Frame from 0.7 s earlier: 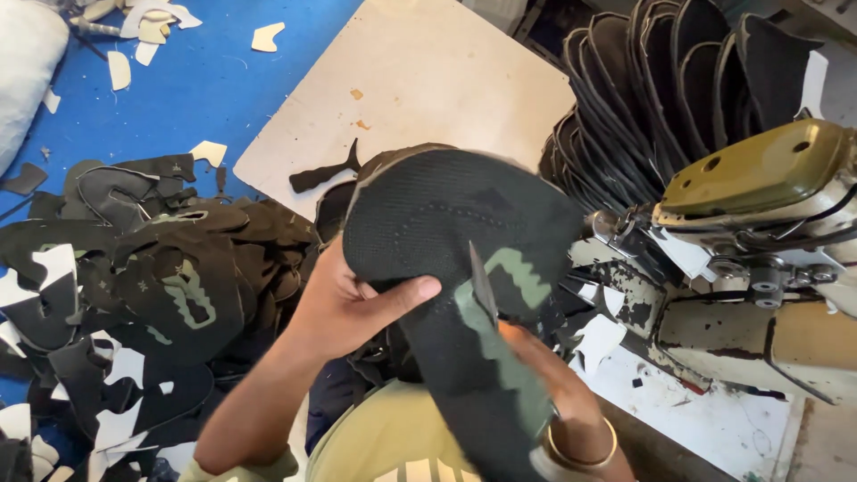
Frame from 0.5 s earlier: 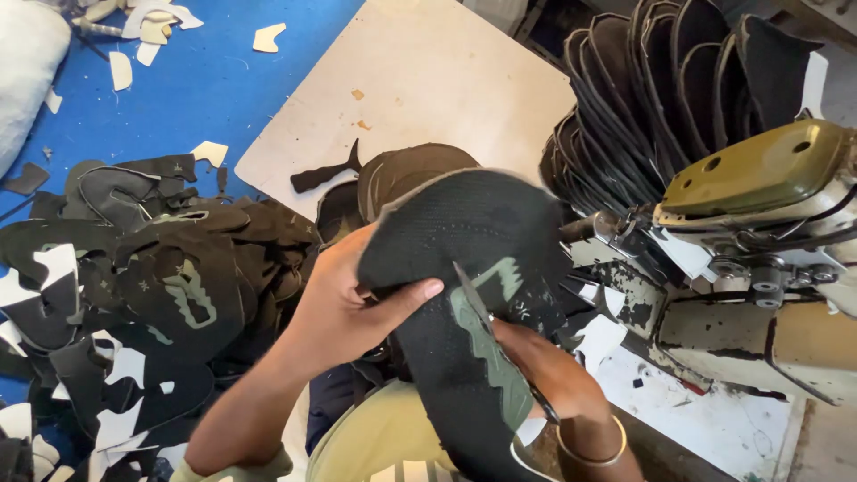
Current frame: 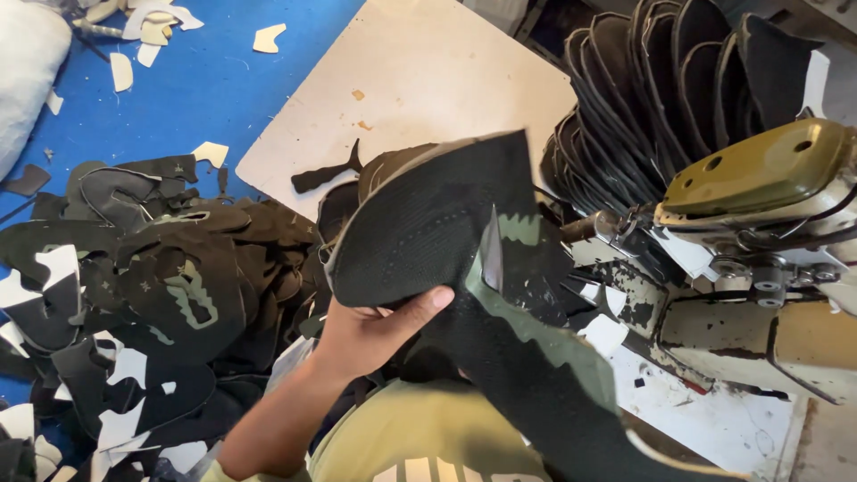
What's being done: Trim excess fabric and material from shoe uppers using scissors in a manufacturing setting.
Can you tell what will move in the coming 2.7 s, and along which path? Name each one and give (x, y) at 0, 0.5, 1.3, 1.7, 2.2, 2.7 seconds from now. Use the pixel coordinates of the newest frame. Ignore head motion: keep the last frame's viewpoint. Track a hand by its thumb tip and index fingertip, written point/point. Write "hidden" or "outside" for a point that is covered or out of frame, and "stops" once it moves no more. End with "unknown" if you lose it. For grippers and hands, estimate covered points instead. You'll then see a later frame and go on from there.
black shoe upper with green trim: (462, 281) (460, 279) (449, 299) (494, 299) (482, 268) (464, 263)
metal scissors: (493, 268) (485, 284) (459, 298) (484, 300) (489, 291) (485, 287)
left hand: (443, 297)/(439, 247) (413, 294)/(397, 210) (416, 292)/(414, 243) (441, 309)/(443, 267) (440, 306)/(438, 255) (449, 296)/(447, 260)
right hand: (436, 382)/(428, 335) (457, 436)/(453, 405) (469, 398)/(472, 360) (467, 465)/(477, 421) (467, 447)/(485, 406) (476, 334)/(500, 291)

